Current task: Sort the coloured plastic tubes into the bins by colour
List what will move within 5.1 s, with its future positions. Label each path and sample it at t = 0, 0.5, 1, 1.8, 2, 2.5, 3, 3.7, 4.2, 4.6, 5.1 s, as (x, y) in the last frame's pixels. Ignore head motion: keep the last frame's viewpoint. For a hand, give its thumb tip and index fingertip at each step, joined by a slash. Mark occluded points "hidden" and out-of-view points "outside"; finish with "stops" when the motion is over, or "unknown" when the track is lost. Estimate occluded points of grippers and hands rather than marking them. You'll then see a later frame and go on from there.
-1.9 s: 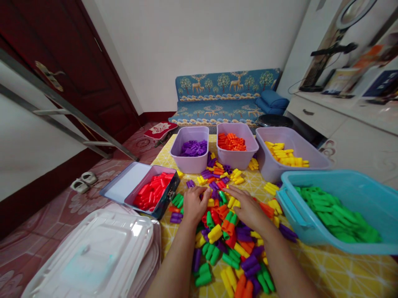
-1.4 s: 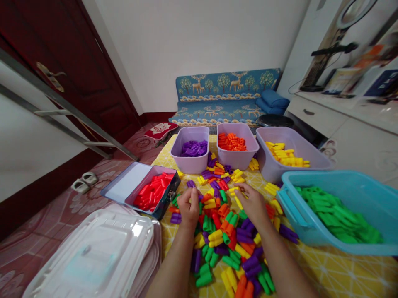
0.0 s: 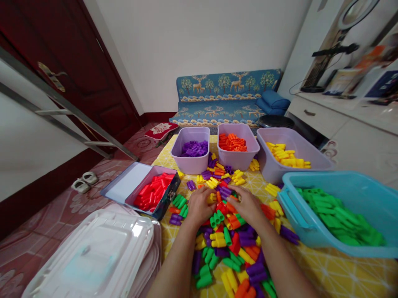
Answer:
purple tube piece: (225, 191) (227, 187) (236, 184) (233, 186) (215, 199) hidden hidden hidden hidden hidden hidden
purple tube piece: hidden hidden hidden hidden hidden hidden hidden hidden (230, 197) (231, 197) (219, 192)
left hand: (215, 203)/(217, 193) (221, 199)/(221, 190) (219, 197)/(219, 204) (214, 195)/(216, 189) (208, 192)/(212, 188) (205, 191)/(209, 188) (206, 191)/(210, 189) (207, 191)/(211, 189) (206, 187)/(209, 184) (217, 195)/(221, 195) (219, 198)/(220, 189)
right hand: (231, 196)/(228, 186) (229, 192)/(229, 185) (234, 188)/(236, 184) (238, 187)/(238, 185) (215, 194)/(215, 192) outside outside (238, 263)/(236, 229) (232, 182)/(232, 175) (228, 201)/(231, 191) (223, 198)/(222, 188)

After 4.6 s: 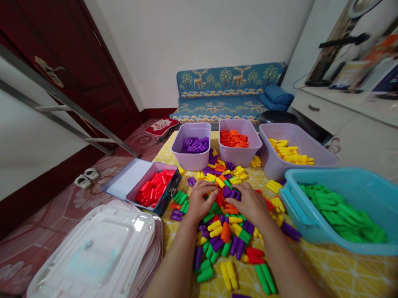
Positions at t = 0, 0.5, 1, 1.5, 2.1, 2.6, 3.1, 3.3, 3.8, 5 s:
purple tube piece: (232, 194) (220, 189) (222, 189) (218, 189) (196, 144) hidden hidden hidden hidden hidden
yellow tube piece: hidden hidden hidden hidden hidden (225, 176) (227, 184) (230, 183) (270, 149) hidden
yellow tube piece: hidden hidden hidden hidden hidden hidden (205, 181) (208, 180) (213, 182) (277, 157)
left hand: (217, 191)/(221, 191) (220, 194)/(221, 186) (216, 194)/(220, 184) (220, 193)/(220, 187) (195, 148)/(194, 140) (213, 189)/(218, 176) (209, 183)/(206, 175) (211, 184)/(207, 175) (210, 183)/(212, 177) (218, 190)/(223, 187)
right hand: (229, 197)/(231, 187) (223, 194)/(223, 184) (226, 193)/(225, 181) (225, 192)/(223, 184) (228, 188)/(225, 183) (221, 193)/(221, 176) (230, 189)/(232, 187) (231, 188)/(231, 178) (276, 172)/(285, 159) (271, 171)/(273, 162)

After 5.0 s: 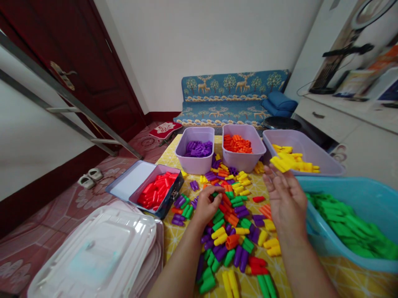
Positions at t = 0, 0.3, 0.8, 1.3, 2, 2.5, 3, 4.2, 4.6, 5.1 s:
yellow tube piece: (280, 163) (361, 216) stops
left hand: (221, 195)/(225, 192) (214, 190)/(212, 178) (218, 192)/(212, 178) (217, 191)/(212, 178) (208, 185)/(208, 177) (209, 184)/(208, 177) (210, 185)/(208, 177) (207, 184)/(210, 179) stops
right hand: (275, 178)/(278, 168) (242, 185)/(243, 176) (230, 177)/(230, 176) (219, 169)/(216, 161) unknown

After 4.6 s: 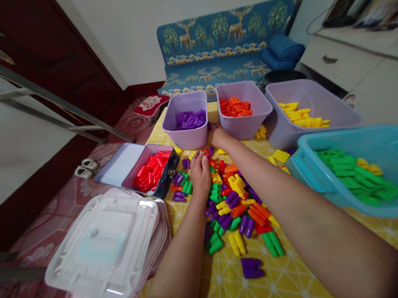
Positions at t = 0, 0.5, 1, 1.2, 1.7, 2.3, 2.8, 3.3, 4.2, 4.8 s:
orange tube piece: hidden hidden hidden hidden hidden hidden hidden hidden (237, 167) (228, 169)
purple tube piece: hidden hidden hidden hidden hidden hidden hidden hidden (246, 157) (237, 159)
left hand: (204, 158)/(207, 152) (204, 157)/(207, 152) (204, 157)/(207, 152) (204, 157)/(207, 152) (205, 158)/(206, 152) (206, 158)/(207, 153) (206, 158)/(206, 152) (205, 158)/(207, 152) (209, 160)/(210, 155) (217, 169)/(219, 161)
right hand: (212, 138)/(210, 126) (209, 135)/(207, 125) (213, 132)/(209, 123) (210, 134)/(209, 126) (212, 132)/(209, 122) (211, 130)/(208, 128) (208, 132)/(206, 126) (211, 162)/(213, 162) (246, 158)/(253, 152) (232, 161)/(229, 155)

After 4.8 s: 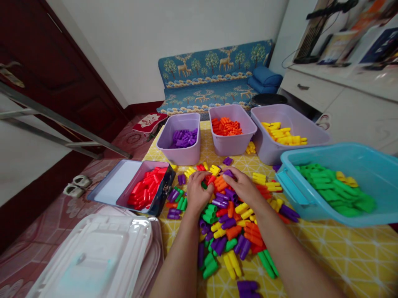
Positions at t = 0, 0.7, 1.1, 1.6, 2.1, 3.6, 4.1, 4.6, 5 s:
orange tube piece: (221, 183) (223, 179) (224, 180) (218, 177) (230, 179) hidden hidden hidden hidden
purple tube piece: (229, 174) (234, 169) (244, 167) hidden hidden hidden hidden hidden hidden
left hand: (210, 183)/(212, 175) (218, 182)/(218, 184) (216, 182)/(216, 185) (212, 181)/(213, 183) (215, 181)/(213, 170) (215, 180)/(217, 178) (220, 187)/(221, 176) (219, 184)/(216, 170) (216, 181)/(216, 176)
right hand: (224, 176)/(221, 170) (232, 169)/(229, 166) (245, 164)/(242, 166) (224, 174)/(223, 173) (227, 179)/(227, 175) (238, 155)/(238, 145) (226, 186)/(220, 176) (223, 183)/(219, 174) (226, 177)/(223, 170)

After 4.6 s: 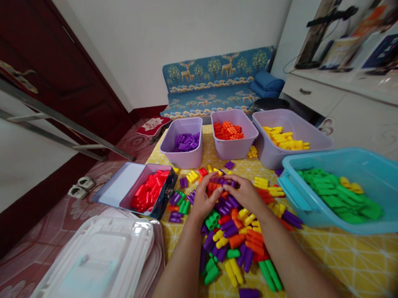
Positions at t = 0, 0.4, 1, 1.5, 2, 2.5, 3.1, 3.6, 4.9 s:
purple tube piece: (224, 181) (220, 180) (184, 144) hidden hidden hidden hidden hidden hidden
yellow tube piece: hidden hidden hidden hidden (245, 182) (248, 181) (234, 179) (275, 138) hidden
left hand: (221, 188)/(217, 174) (218, 184)/(217, 180) (187, 148)/(182, 140) (220, 185)/(221, 171) (218, 188)/(222, 176) (220, 183)/(220, 181) (218, 179)/(220, 178) (221, 181)/(221, 184) (205, 183)/(203, 174)
right hand: (225, 186)/(221, 178) (228, 180)/(225, 174) (228, 181)/(224, 177) (251, 178)/(244, 170) (252, 186)/(245, 177) (246, 178)/(245, 176) (230, 184)/(232, 177) (265, 161)/(264, 152) (223, 193)/(221, 181)

